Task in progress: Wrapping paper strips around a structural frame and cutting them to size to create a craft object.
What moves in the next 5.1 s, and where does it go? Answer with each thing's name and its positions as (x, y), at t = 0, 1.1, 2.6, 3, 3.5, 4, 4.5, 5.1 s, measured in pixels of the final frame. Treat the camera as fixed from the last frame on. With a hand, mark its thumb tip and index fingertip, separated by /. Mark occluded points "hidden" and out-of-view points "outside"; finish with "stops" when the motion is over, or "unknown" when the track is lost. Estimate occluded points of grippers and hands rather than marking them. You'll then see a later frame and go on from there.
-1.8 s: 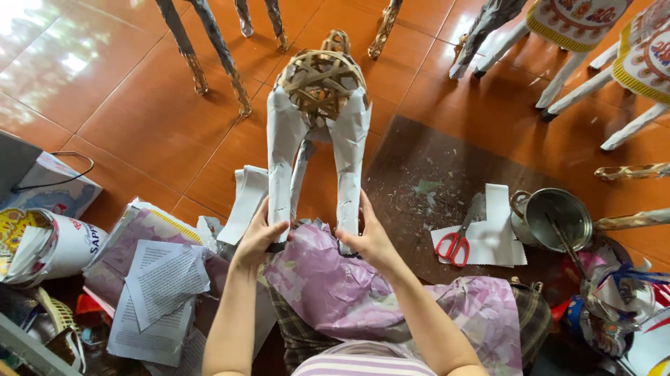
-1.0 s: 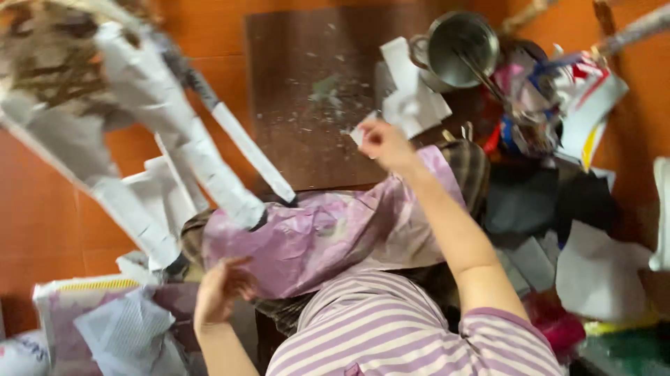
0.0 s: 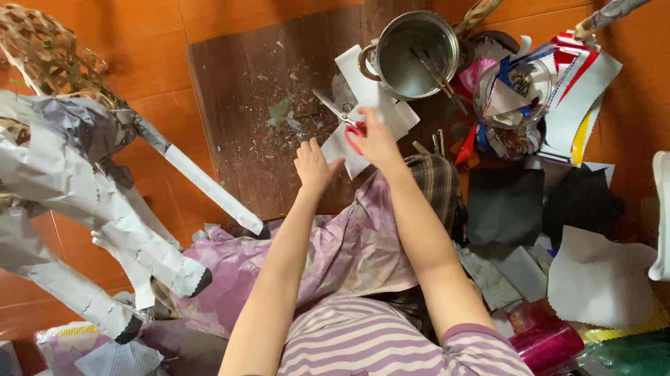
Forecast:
red-handled scissors: (348, 121) (392, 121) (400, 135) stops
white serrated paper strip: (361, 141) (288, 147) (280, 157) (284, 157) (280, 158) (285, 156) (271, 153) (277, 154)
white serrated paper strip: hidden (265, 150) (247, 181) stops
thin wooden glue brush: (435, 77) (435, 77) (436, 73) (398, 97) (360, 114) (291, 160) (316, 212) (333, 209)
left hand: (342, 161)/(315, 142) (292, 183)/(279, 179) (279, 187)/(275, 179) (282, 184)/(279, 179) (280, 188)/(278, 178) (289, 188)/(289, 179) (274, 181)/(279, 177) (276, 182)/(285, 179)
right hand: (351, 134)/(355, 115) (399, 129)/(395, 119) (438, 88)/(437, 88) (392, 130)/(396, 115) (365, 142)/(355, 135) (293, 177)/(276, 161) (332, 242)/(317, 224) (341, 238)/(333, 224)

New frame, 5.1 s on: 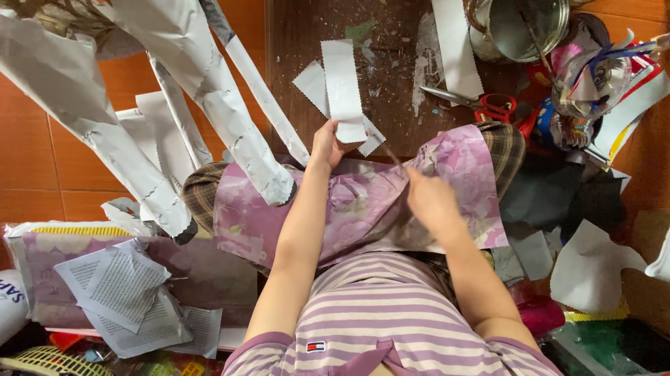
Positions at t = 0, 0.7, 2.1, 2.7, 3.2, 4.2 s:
white serrated paper strip: (343, 90) (342, 97) (360, 151) (155, 68) (109, 18) (107, 13)
thin wooden glue brush: (396, 160) (364, 77) hidden hidden hidden hidden
left hand: (339, 118)/(345, 118) (338, 123)/(338, 124) (365, 155)/(360, 153) (69, 124)/(77, 125) (22, 55)/(43, 59) outside/(50, 33)
right hand: (411, 188)/(403, 173) (380, 108)/(370, 90) (365, 157)/(370, 132) (256, 29)/(254, 26) outside outside/(150, 8)

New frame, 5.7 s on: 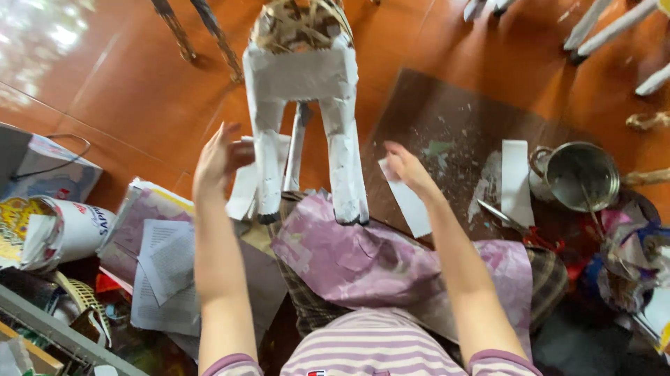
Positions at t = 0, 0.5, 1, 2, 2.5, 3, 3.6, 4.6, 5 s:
white serrated paper strip: (407, 198) (406, 179) (417, 181) (422, 177) (415, 177) (411, 169) stops
thin wooden glue brush: hidden hidden hidden (559, 198) (439, 171) (423, 220) (443, 198) (479, 173) (570, 182)
left hand: (220, 126)/(232, 126) (415, 227)/(418, 230) (415, 200)/(413, 199) (409, 196)/(403, 184) (406, 195)/(398, 187) (400, 188)/(399, 191) stops
right hand: (389, 159)/(390, 146) (416, 210)/(419, 203) (429, 200)/(433, 202) (556, 212)/(549, 204) (456, 193)/(447, 182) (449, 252)/(440, 235) (460, 231)/(456, 212) (475, 174)/(483, 161) (580, 199)/(570, 187)

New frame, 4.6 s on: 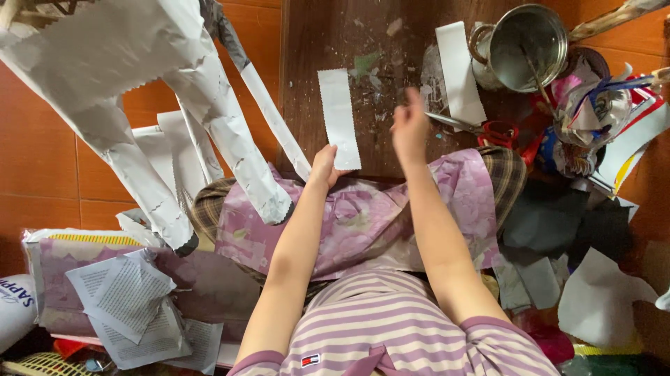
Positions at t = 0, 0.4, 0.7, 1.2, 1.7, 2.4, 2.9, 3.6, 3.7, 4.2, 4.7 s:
paper-covered bamboo horse frame: (117, 50) (117, 50) (117, 50) (117, 50) (117, 50) (117, 50) (117, 50) (117, 50) (117, 50) (120, 43) (107, 31)
white serrated paper strip: (339, 119) (340, 117) (339, 119) (338, 167) (195, 186) (45, 42) (56, 53) (70, 48) (67, 43) (58, 20) (58, 20)
thin wooden glue brush: (406, 102) (501, 77) (484, 101) stops
left hand: (335, 142)/(334, 139) (336, 140)/(337, 136) (331, 129)/(326, 116) (328, 154)/(329, 144) (179, 191)/(169, 184) (6, 72)/outside (38, 80)/(33, 47) (54, 82)/(59, 58) (57, 77)/(62, 53) (25, 77)/(42, 54) (148, 162)/(121, 136)
right hand: (402, 106)/(407, 87) (512, 93)/(501, 82) (423, 116)/(415, 112) (360, 144)/(360, 135) (292, 150)/(295, 138) outside/(184, 4) (169, 19)/outside (170, 23)/outside (169, 20)/outside (193, 11)/outside (238, 172)/(232, 113)

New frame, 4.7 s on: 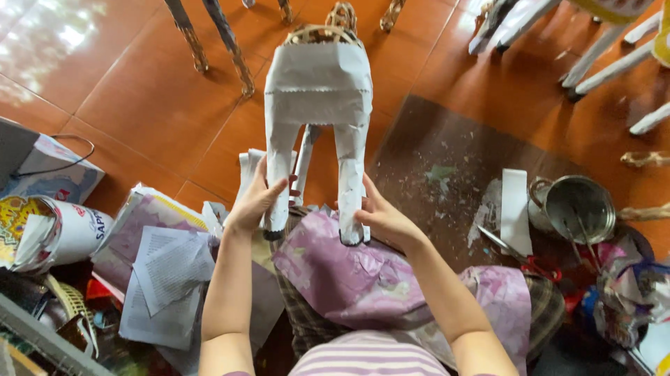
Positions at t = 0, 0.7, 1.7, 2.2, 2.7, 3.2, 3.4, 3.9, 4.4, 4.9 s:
paper-covered bamboo horse frame: (319, 89) (317, 116) (314, 135) (320, 129) (323, 125) (318, 113) (318, 113) (314, 115) (332, 110) (332, 110)
left hand: (287, 177)/(273, 152) (307, 168)/(295, 149) (235, 209)/(230, 195) (212, 224)/(212, 210) (266, 154)/(268, 144) (236, 163)/(252, 136) (250, 160)/(262, 135) (248, 155)/(263, 135) (273, 182)/(287, 170) (418, 241)/(425, 240)
right hand: (352, 212)/(360, 169) (355, 172)/(352, 165) (348, 177)/(349, 163) (349, 174)/(355, 155) (343, 183)/(355, 157) (383, 162)/(377, 134) (372, 156)/(365, 131) (358, 143)/(345, 131) (405, 189)/(400, 179) (540, 248)/(546, 254)

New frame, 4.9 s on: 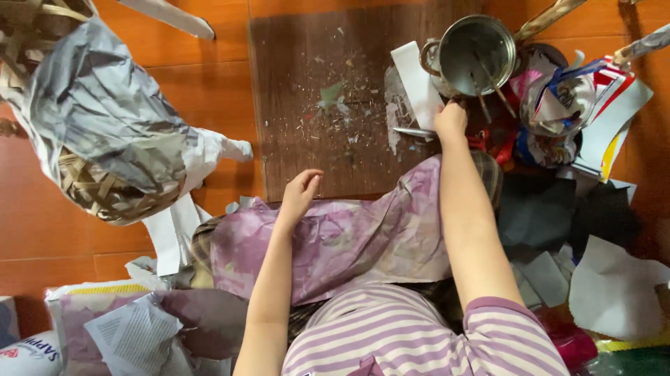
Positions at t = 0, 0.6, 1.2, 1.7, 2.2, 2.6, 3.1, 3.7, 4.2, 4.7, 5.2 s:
red-handled scissors: (431, 135) (431, 135) (431, 135) (431, 135) (431, 135) (405, 136) (356, 132) (345, 254) (344, 257) (339, 246) (340, 208)
long white paper strip: (417, 87) (406, 96) (321, 153) (306, 186) (318, 192) (284, 199) (278, 210) (267, 229) (267, 229) (285, 240) (299, 248)
left hand: (315, 179)/(322, 174) (316, 179)/(321, 173) (303, 158)/(309, 160) (315, 176)/(300, 152) (319, 178)/(312, 153) (272, 193)/(274, 191) (268, 201)/(266, 191) (260, 209)/(245, 187) (271, 213)/(256, 189) (293, 220)/(289, 200) (309, 220)/(309, 202)
right hand: (438, 106)/(446, 108) (415, 122)/(430, 111) (323, 167)/(323, 152) (330, 171)/(334, 159) (326, 172)/(322, 159) (378, 144)/(383, 141) (369, 142)/(360, 120) (373, 273)/(344, 252) (374, 266)/(346, 262) (367, 233)/(343, 248) (339, 228)/(338, 202)

